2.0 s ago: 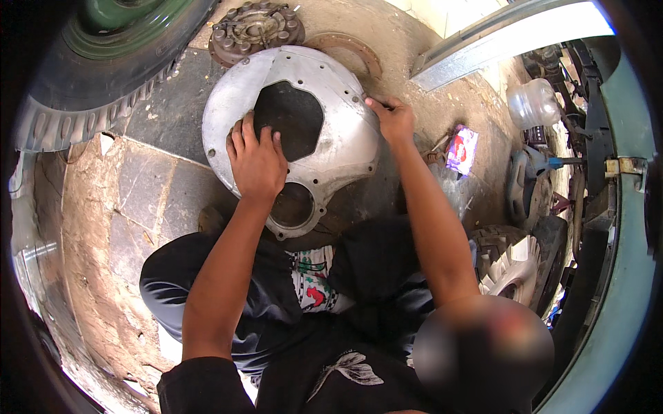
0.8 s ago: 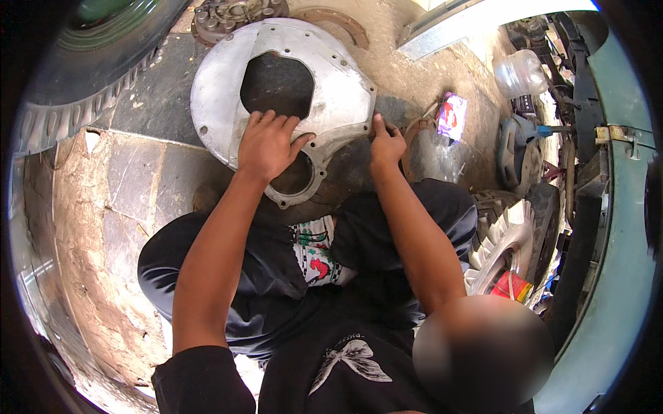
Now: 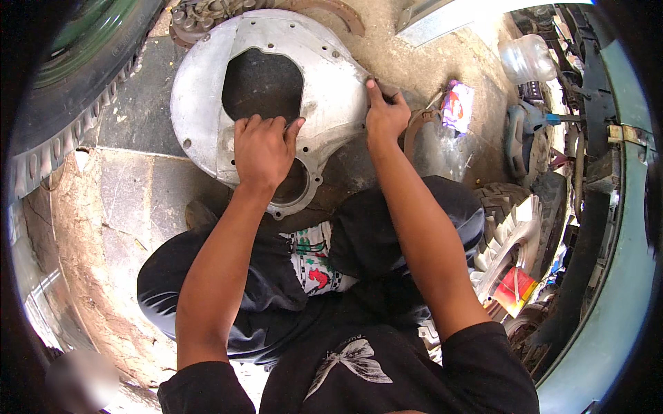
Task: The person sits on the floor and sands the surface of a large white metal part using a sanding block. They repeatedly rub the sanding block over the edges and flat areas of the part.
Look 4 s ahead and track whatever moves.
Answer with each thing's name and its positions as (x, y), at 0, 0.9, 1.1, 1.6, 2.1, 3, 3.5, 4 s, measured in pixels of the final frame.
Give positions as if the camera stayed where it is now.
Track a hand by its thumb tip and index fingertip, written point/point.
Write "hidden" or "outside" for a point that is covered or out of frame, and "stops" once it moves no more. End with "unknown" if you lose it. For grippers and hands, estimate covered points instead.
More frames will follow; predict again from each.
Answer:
reddish-brown sandpaper piece: (376, 87) (373, 102) (376, 93) (376, 101) (381, 80) (376, 96) (378, 74) (371, 92)

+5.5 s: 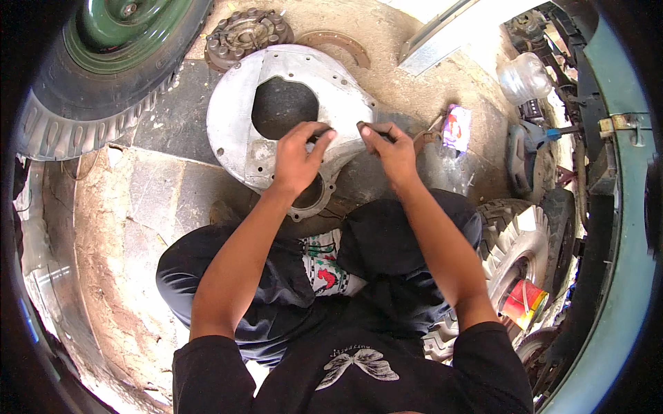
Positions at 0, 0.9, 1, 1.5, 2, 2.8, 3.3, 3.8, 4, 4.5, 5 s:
reddish-brown sandpaper piece: (368, 134) (321, 135) (319, 134) (313, 133) (311, 136) (307, 138) (326, 132) (326, 132) (330, 147) (371, 120) (381, 119)
left hand: (330, 136)/(323, 129) (317, 135)/(313, 122) (311, 132)/(306, 119) (299, 125)/(293, 112) (295, 123)/(297, 113) (303, 127)/(290, 111) (322, 143)/(319, 125) (322, 144)/(320, 126) (321, 145)/(311, 134) (341, 157)/(331, 144) (320, 150)/(309, 132)
right hand: (362, 129)/(363, 129) (327, 134)/(329, 129) (328, 132)/(328, 127) (332, 134)/(335, 121) (329, 137)/(331, 125) (326, 136)/(324, 128) (332, 132)/(328, 125) (330, 129)/(329, 118) (327, 135)/(318, 129) (367, 116)/(364, 116) (374, 116)/(383, 115)

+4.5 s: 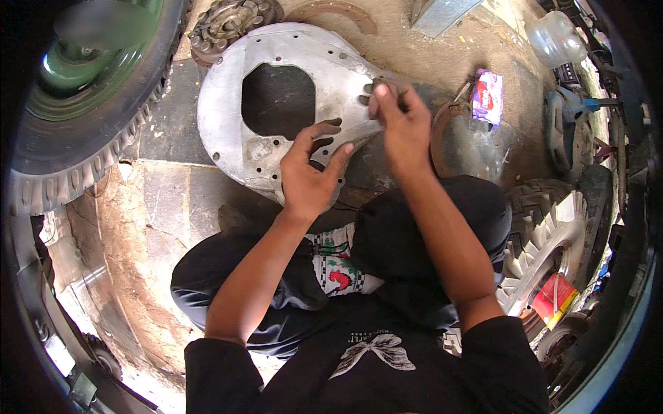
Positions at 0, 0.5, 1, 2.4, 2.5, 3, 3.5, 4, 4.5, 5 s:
reddish-brown sandpaper piece: (381, 97) (398, 91) (401, 85) (399, 81) (402, 99) (401, 83) (398, 101) (401, 85) (397, 95) (399, 88)
left hand: (348, 145)/(335, 131) (328, 136)/(313, 117) (330, 140)/(314, 125) (329, 138)/(315, 124) (330, 138)/(316, 125) (331, 137)/(316, 124) (327, 136)/(313, 124) (332, 135)/(316, 123) (330, 137)/(312, 125) (339, 141)/(316, 125)
right hand: (375, 93)/(373, 92) (390, 88)/(400, 86) (393, 83)/(406, 86) (392, 78)/(405, 84) (393, 83)/(403, 90) (392, 77)/(403, 82) (390, 86)/(401, 92) (394, 78)/(403, 84) (384, 84)/(396, 87) (390, 81)/(405, 87)

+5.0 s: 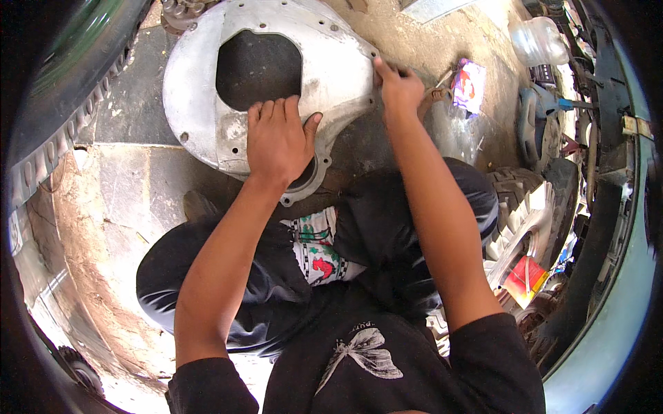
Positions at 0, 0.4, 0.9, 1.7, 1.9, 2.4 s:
reddish-brown sandpaper piece: (380, 69) (380, 67) (378, 95) (387, 97) (390, 101) (376, 89)
left hand: (320, 120)/(294, 102) (334, 133)/(295, 101) (333, 132)/(296, 103) (335, 136)/(297, 105) (333, 130)/(294, 99) (334, 128)/(295, 99)
right hand: (373, 62)/(386, 69) (375, 61)/(387, 70) (370, 85)/(382, 91) (385, 78)/(381, 84) (392, 74)/(389, 81) (375, 78)/(375, 79)

